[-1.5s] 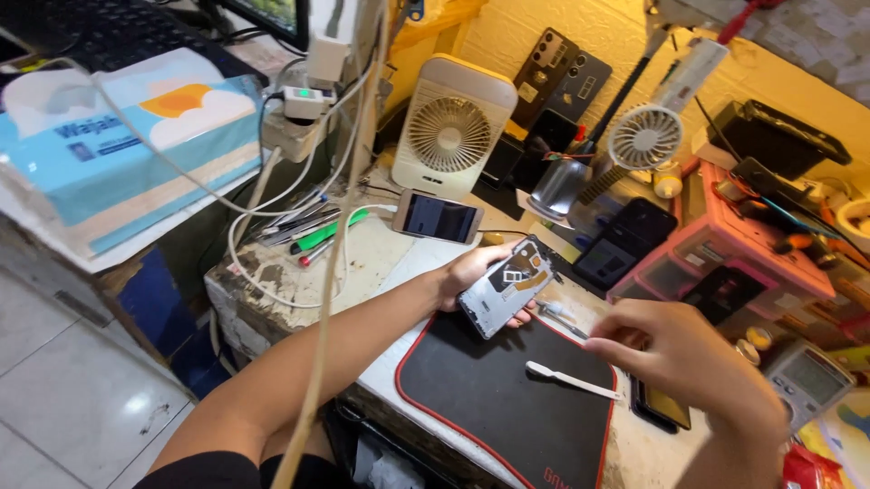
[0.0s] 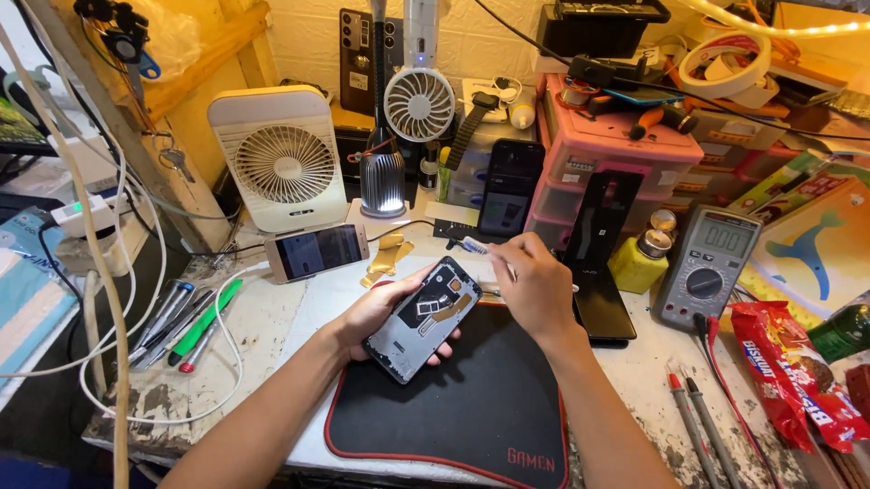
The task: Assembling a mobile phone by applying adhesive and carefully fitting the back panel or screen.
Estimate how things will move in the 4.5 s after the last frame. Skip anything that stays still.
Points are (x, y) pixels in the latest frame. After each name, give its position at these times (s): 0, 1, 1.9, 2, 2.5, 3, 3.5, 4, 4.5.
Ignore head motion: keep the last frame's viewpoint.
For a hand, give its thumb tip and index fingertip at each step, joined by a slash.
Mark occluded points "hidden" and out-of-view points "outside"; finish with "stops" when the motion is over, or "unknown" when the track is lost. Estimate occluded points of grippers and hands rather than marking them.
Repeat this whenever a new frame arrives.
opened phone frame: (423, 321) (427, 330) (426, 345) (426, 345) (426, 335) (425, 344) (419, 344) (420, 323) (406, 305)
white toothbrush: (514, 266) (514, 262) (490, 284) (490, 286) (500, 271) (488, 283) (477, 284) (487, 280) (471, 297)
left hand: (423, 285)/(450, 270) (431, 291)/(459, 278) (434, 295)/(470, 298) (435, 295)/(466, 297) (421, 277)/(463, 285) (428, 289)/(463, 296) (420, 279)/(457, 288) (405, 259)/(455, 274) (378, 251)/(440, 271)
right hand: (489, 264)/(485, 264) (495, 249)/(494, 249) (467, 283)/(464, 280) (468, 284)/(465, 281) (488, 267)/(482, 256) (467, 280)/(464, 275) (464, 282)/(461, 277) (481, 275)/(477, 262) (470, 290)/(463, 281)

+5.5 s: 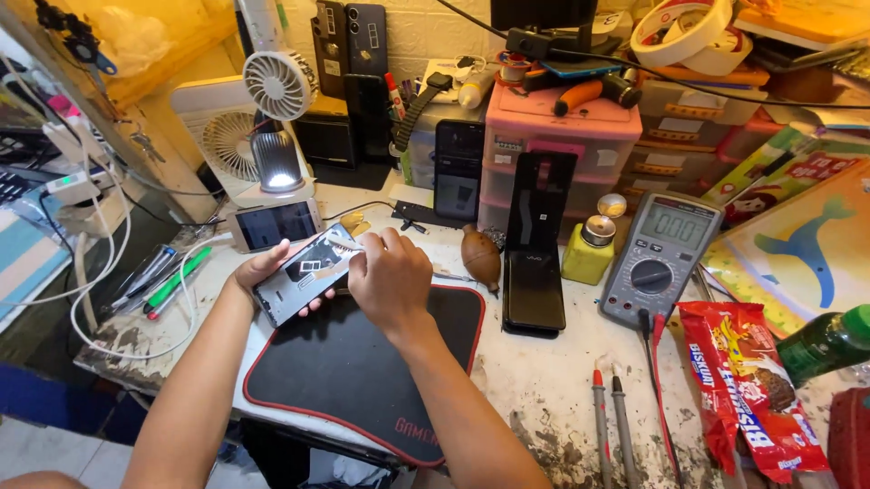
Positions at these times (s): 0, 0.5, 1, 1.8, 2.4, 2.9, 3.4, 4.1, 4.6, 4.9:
opened phone frame: (309, 274) (317, 276) (301, 283) (328, 277) (351, 296) (351, 305) (353, 305) (352, 316) stops
white toothbrush: (367, 253) (376, 251) (363, 254) (376, 244) (417, 243) (400, 258) (412, 264) (394, 260) stops
left hand: (287, 242)/(334, 240) (302, 240)/(342, 242) (319, 257)/(343, 237) (325, 260)/(359, 236) (339, 258)/(381, 261) (347, 261)/(390, 297) (346, 258)/(390, 296) (353, 269)/(392, 308) stops
right hand: (363, 255)/(365, 248) (366, 254)/(367, 232) (359, 256)/(355, 242) (379, 244)/(379, 235) (400, 235)/(404, 222) (375, 249)/(373, 241) (386, 244)/(386, 246) (376, 256)/(377, 248) stops

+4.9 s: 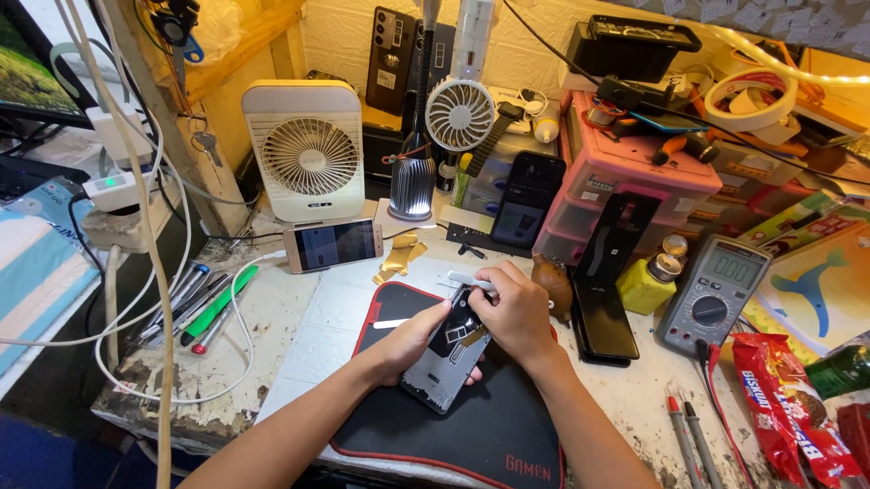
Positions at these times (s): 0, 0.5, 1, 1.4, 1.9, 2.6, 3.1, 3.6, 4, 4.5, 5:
opened phone frame: (446, 350) (451, 347) (451, 343) (449, 336) (444, 331) (444, 336) (443, 337) (444, 334) (435, 320) (429, 316) (428, 313)
white toothbrush: (493, 288) (501, 282) (512, 265) (517, 270) (519, 262) (499, 282) (496, 284) (496, 283) (512, 292) (525, 361) (537, 361)
left hand: (454, 301)/(482, 339) (454, 300)/(484, 339) (452, 297)/(482, 341) (444, 288)/(483, 325) (437, 285)/(479, 318) (456, 336)/(464, 309) (458, 343)/(465, 313) (459, 341)/(466, 310) (442, 308)/(451, 288) (435, 301)/(441, 280) (426, 295)/(429, 262)
right hand: (477, 286)/(476, 280) (472, 280)/(471, 274) (500, 261)/(505, 262) (499, 262)/(499, 265) (505, 270)/(504, 258) (476, 282)/(468, 279) (469, 286)/(463, 277) (470, 282)/(466, 273) (508, 276)/(501, 305) (500, 350)/(511, 357) (434, 343)/(454, 368)

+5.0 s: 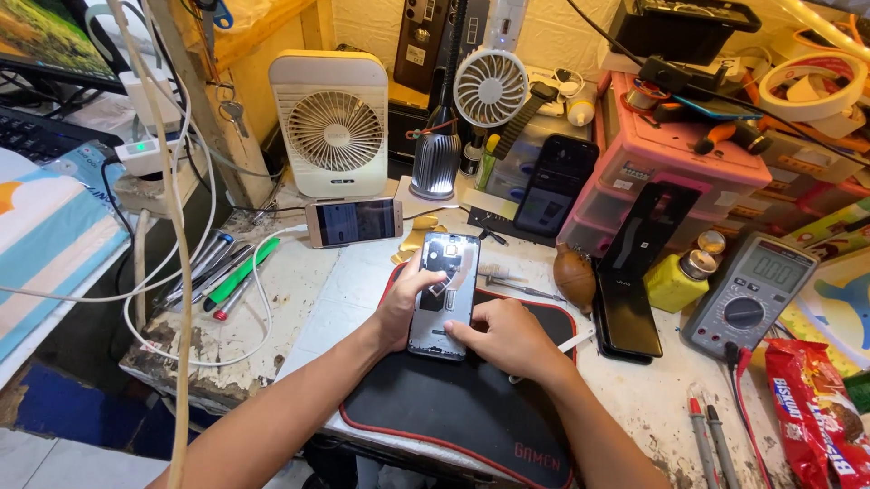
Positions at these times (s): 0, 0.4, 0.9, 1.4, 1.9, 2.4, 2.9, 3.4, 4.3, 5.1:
opened phone frame: (444, 296) (445, 295) (444, 299) (446, 298) (447, 303) (458, 292) (440, 268) (426, 260) (416, 243) (409, 243)
white toothbrush: (555, 352) (559, 349) (567, 356) (566, 356) (571, 357) (571, 355) (562, 357) (544, 361) (544, 361) (604, 393)
left hand: (444, 277)/(448, 244) (450, 277)/(451, 239) (452, 282)/(449, 253) (447, 285)/(438, 272) (451, 282)/(446, 275) (458, 279)/(459, 262) (445, 252)/(449, 242) (433, 231)/(431, 232) (415, 222)/(414, 222) (403, 220)/(409, 219)
right hand: (449, 327)/(468, 353) (439, 332)/(475, 351) (438, 337)/(473, 347) (438, 338)/(471, 352) (443, 341)/(475, 354) (443, 331)/(489, 348) (468, 292)/(489, 328) (485, 286)/(493, 304) (500, 296)/(497, 307) (597, 390)/(589, 365)

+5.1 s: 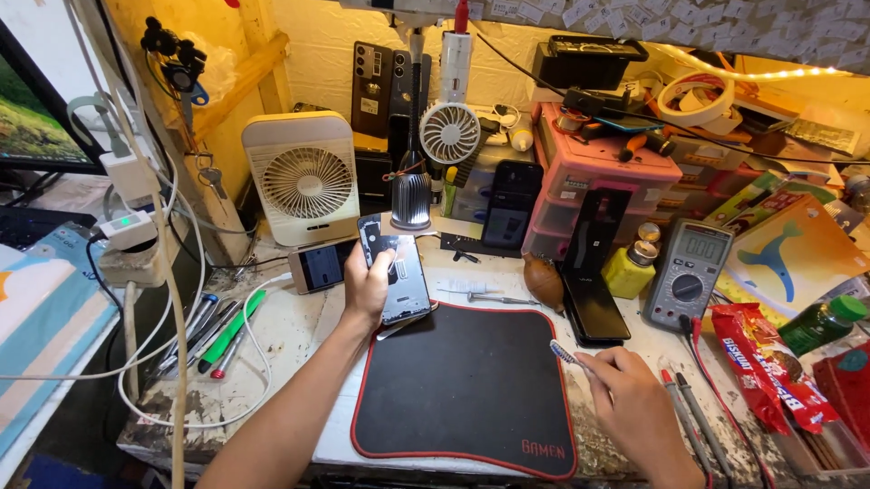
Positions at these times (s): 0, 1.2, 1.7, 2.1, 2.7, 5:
white toothbrush: (591, 372) (613, 373) stops
right hand: (585, 373)/(573, 353) (418, 417)/(396, 424) (400, 482)/(385, 439) (432, 447)/(436, 399) (359, 436)/(357, 389) unknown

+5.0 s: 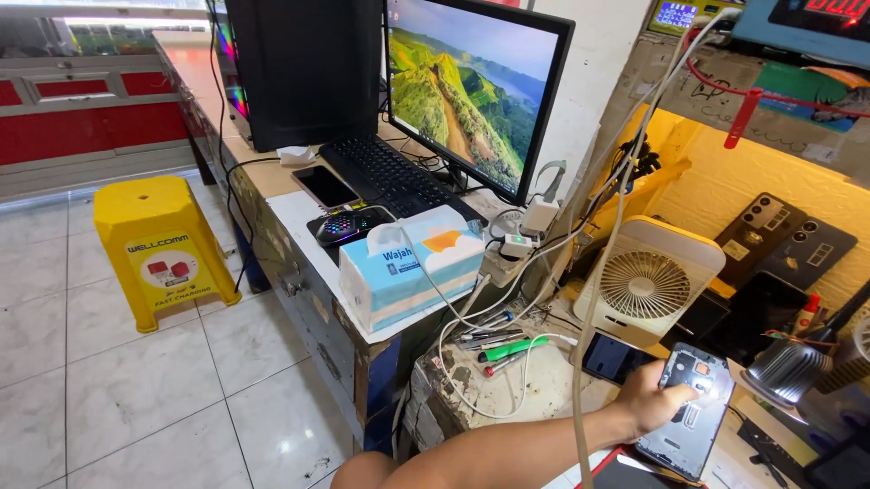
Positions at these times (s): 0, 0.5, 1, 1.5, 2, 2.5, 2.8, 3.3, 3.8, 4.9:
opened phone frame: (684, 410) (682, 405) (684, 413) (714, 445) (716, 449) (726, 482) outside outside outside outside
left hand: (694, 393)/(686, 393) (692, 391)/(686, 392) (690, 396)/(690, 390) (734, 425)/(729, 423) (735, 421)/(737, 427) (751, 454)/(752, 462) (793, 469)/(791, 484) (799, 473)/(798, 488) (799, 463)/(801, 479) (786, 457)/(782, 474)

